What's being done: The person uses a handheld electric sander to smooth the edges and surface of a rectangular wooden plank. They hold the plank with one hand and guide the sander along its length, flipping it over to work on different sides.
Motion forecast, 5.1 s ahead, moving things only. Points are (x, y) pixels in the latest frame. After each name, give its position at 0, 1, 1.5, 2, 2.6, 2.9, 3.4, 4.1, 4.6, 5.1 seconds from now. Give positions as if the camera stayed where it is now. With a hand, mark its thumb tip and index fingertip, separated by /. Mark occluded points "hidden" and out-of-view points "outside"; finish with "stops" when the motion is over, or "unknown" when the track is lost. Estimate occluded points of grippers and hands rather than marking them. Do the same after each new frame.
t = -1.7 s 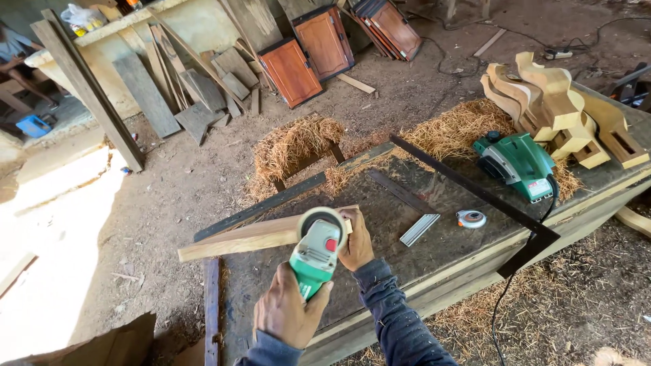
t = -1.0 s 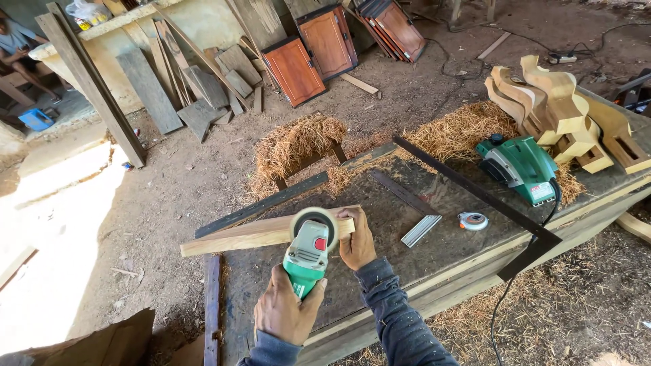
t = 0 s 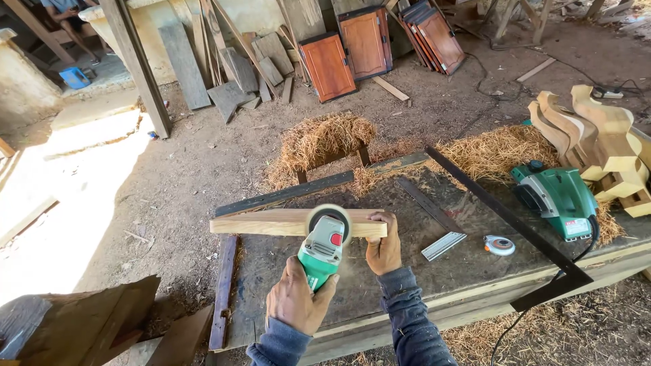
green and silver electric disc sander: (321, 247) (263, 261) (243, 290) (221, 320) (198, 341) (237, 315) (365, 255) (381, 261) (390, 267) (374, 261)
light tapered wooden plank: (298, 223) (295, 218) (290, 199) (344, 194) (353, 203) (348, 205) (323, 216) (331, 234) stops
left hand: (334, 277)/(303, 271) (287, 290)/(253, 286) unknown
right hand: (369, 234)/(374, 217) (368, 222)/(371, 211) (360, 208)/(370, 191) (316, 196)/(324, 173) (409, 195)/(440, 171) (423, 211)/(430, 201) (414, 233)/(414, 215) (416, 252)/(418, 231) stops

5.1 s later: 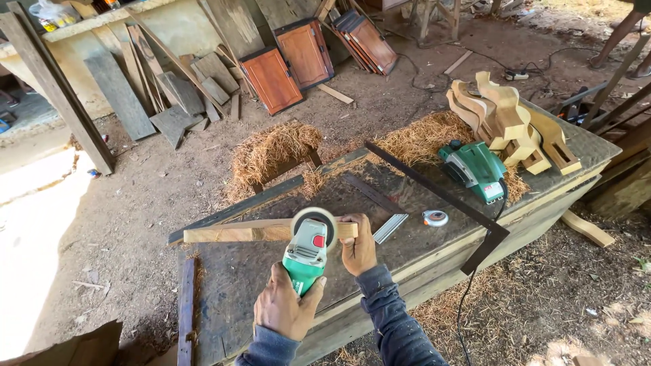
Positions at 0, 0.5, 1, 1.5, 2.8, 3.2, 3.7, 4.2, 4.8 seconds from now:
green and silver electric disc sander: (307, 250) (291, 249) (278, 246) (257, 247) (234, 246) (219, 248) (228, 250) (229, 247) (237, 248)
left hand: (321, 281)/(289, 276) (306, 281)/(275, 279) (293, 275)/(261, 276) (273, 274)/(243, 281) (253, 270)/(226, 274) (239, 268)/(216, 277) (244, 273)/(220, 279) (245, 272)/(219, 277) (250, 274)/(223, 277)

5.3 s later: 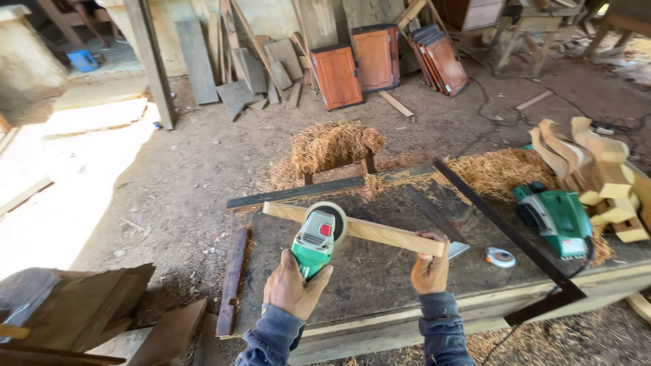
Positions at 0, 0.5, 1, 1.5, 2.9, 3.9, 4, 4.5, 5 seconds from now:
green and silver electric disc sander: (316, 239) (296, 232) (277, 230) (258, 226) (281, 228) (272, 230) (276, 230) (302, 238) (320, 241)
left hand: (329, 270)/(299, 265) (311, 260)/(281, 259) (294, 254)/(264, 254) (276, 250)/(246, 251) (295, 253)/(267, 254) (286, 254)/(257, 256) (291, 256)/(261, 258) (313, 267)/(285, 262) (326, 271)/(298, 263)

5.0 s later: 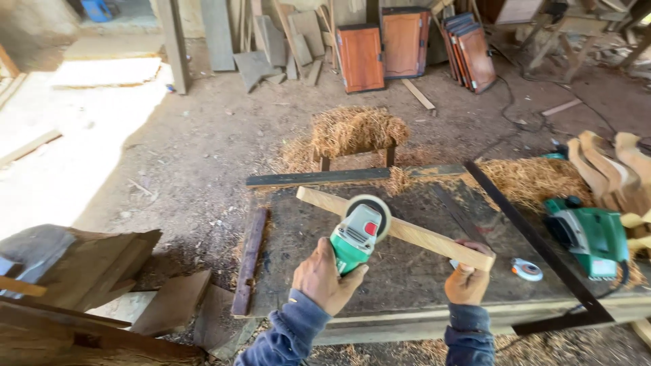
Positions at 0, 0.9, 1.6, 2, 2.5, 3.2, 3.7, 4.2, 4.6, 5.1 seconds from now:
green and silver electric disc sander: (358, 235) (306, 211) (289, 206) (276, 206) (274, 207) (290, 215) (324, 227) (359, 239) (330, 225) (300, 213)
left hand: (362, 267)/(332, 254) (317, 238)/(288, 236) (302, 233)/(278, 229) (288, 233)/(265, 230) (288, 232)/(267, 229) (300, 246)/(272, 237) (330, 260)/(300, 249) (359, 272)/(330, 257) (335, 256)/(307, 243) (307, 243)/(280, 238)

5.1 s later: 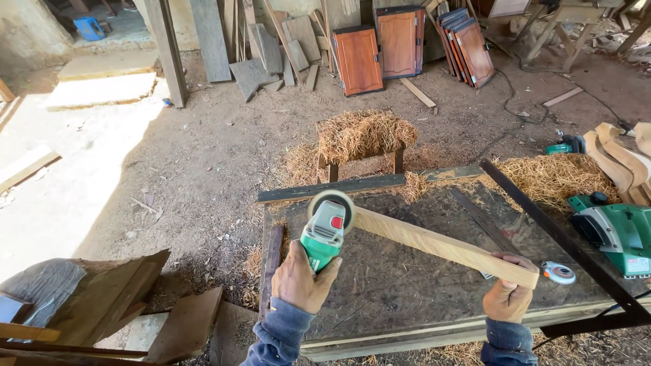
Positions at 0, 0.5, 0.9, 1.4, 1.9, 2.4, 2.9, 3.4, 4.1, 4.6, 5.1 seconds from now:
green and silver electric disc sander: (327, 230) (308, 222) (290, 221) (340, 256) (483, 305) (487, 299) (459, 291) (435, 280) (402, 267) (392, 266) (431, 285)
light tapered wooden plank: (431, 242) (430, 241) (427, 240) (410, 239) (419, 248) (428, 248) (437, 251) (432, 250) (430, 250) (431, 251) (436, 252)
left hand: (337, 261)/(307, 257) (322, 252)/(293, 248) (305, 247)/(285, 246) (353, 290)/(327, 263) (486, 349)/(447, 309) (498, 346)/(459, 318) (470, 336)/(432, 306) (447, 323)/(408, 304) (416, 307)/(378, 295) (407, 306)/(367, 296) (444, 327)/(402, 309)
right hand: (506, 276)/(508, 258) (507, 276)/(510, 259) (507, 277)/(509, 260) (503, 286)/(499, 264) (495, 285)/(501, 269) (503, 285)/(507, 269) (520, 293)/(516, 271) (520, 294)/(516, 271) (517, 292)/(514, 268) (517, 290)/(514, 269) (521, 295)/(516, 272)

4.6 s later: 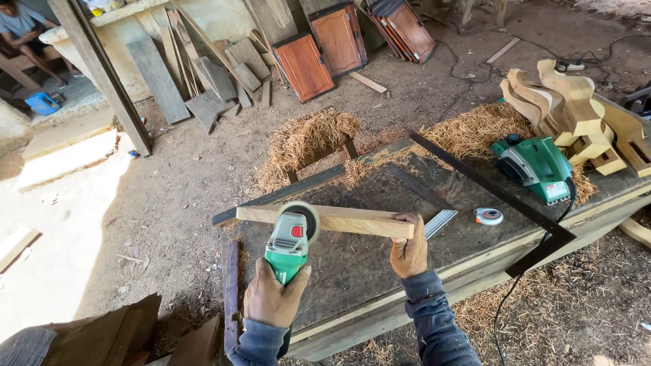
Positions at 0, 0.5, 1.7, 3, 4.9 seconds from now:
green and silver electric disc sander: (290, 241) (324, 248) (359, 245) (305, 238) (211, 341)
light tapered wooden plank: (325, 220) (323, 219) (325, 217) (324, 218) (295, 219)
left hand: (306, 271)/(276, 272) (337, 280)/(304, 275) (369, 280)/(337, 267) (320, 268)/(288, 266) (227, 364)/(208, 357)
right hand: (395, 232)/(399, 216) (393, 236)/(397, 218) (394, 231)/(397, 215) (392, 232)/(397, 216) (258, 245)/(257, 224)

